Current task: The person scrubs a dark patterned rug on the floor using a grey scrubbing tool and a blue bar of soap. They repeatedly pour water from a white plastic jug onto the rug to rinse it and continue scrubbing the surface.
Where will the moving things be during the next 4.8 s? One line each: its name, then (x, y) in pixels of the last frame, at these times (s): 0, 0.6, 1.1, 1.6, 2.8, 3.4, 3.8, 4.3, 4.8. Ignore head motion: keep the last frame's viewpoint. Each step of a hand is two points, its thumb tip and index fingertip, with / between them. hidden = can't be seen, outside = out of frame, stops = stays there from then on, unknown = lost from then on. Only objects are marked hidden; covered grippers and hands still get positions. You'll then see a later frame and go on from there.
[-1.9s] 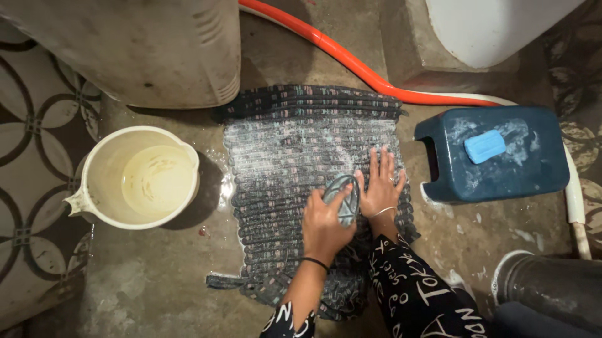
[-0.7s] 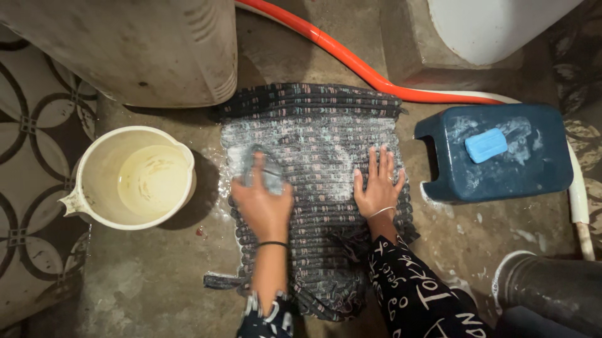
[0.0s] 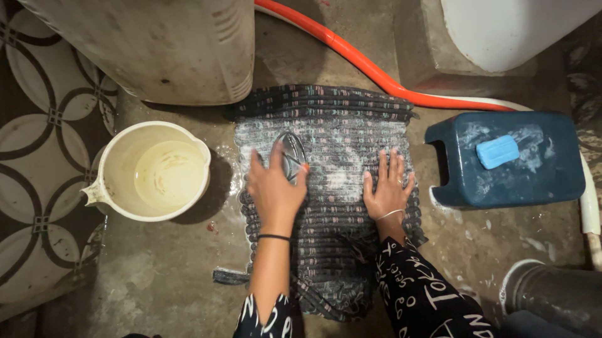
grey oval scrubbing brush: (289, 163) (289, 163) (289, 163) (289, 163) (289, 163) (321, 167) (401, 167) (365, 166) (291, 176)
white plastic jug: (154, 172) (158, 172) (255, 140) (262, 131) (155, 166) stops
left hand: (302, 165)/(272, 134) (200, 171)/(200, 157) (276, 175)/(245, 165) (290, 164)/(271, 147) (265, 186)/(252, 162) stops
right hand: (368, 174)/(384, 151) (370, 175)/(386, 152) (369, 176)/(386, 153) (370, 177)/(387, 153) (371, 175)/(390, 154) (295, 183)/(310, 136) (370, 174)/(398, 136) (351, 182)/(360, 139) (283, 193)/(278, 150)

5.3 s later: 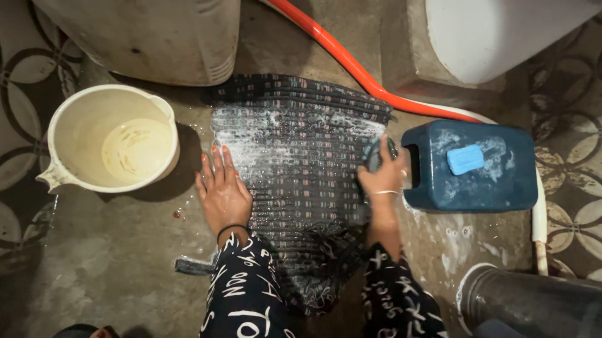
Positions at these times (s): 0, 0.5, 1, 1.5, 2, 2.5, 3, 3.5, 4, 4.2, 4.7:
grey oval scrubbing brush: (381, 160) (302, 157) (284, 151) (388, 157) (282, 146) (281, 134) (382, 140) (299, 150) (286, 163) (303, 172) (278, 182)
right hand: (361, 169)/(383, 134) (298, 178)/(299, 134) (277, 171)/(280, 126) (367, 159)/(398, 129) (280, 170)/(279, 123) (268, 152)/(275, 105) (355, 143)/(385, 116) (290, 169)/(297, 129) (276, 185)/(284, 145) (297, 194)/(299, 152) (269, 199)/(279, 161)

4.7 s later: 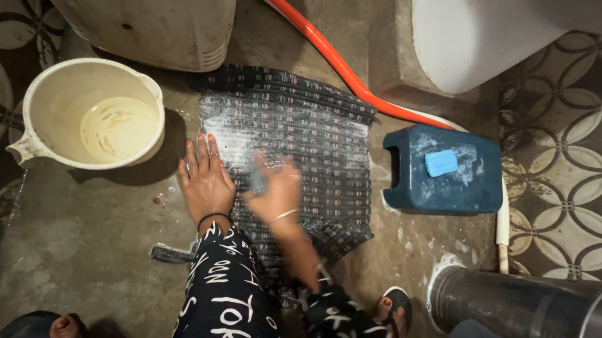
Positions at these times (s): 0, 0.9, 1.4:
grey oval scrubbing brush: (261, 176) (263, 165) (295, 152)
right hand: (251, 192)/(263, 155) (255, 187)/(257, 145) (285, 169)/(300, 132)

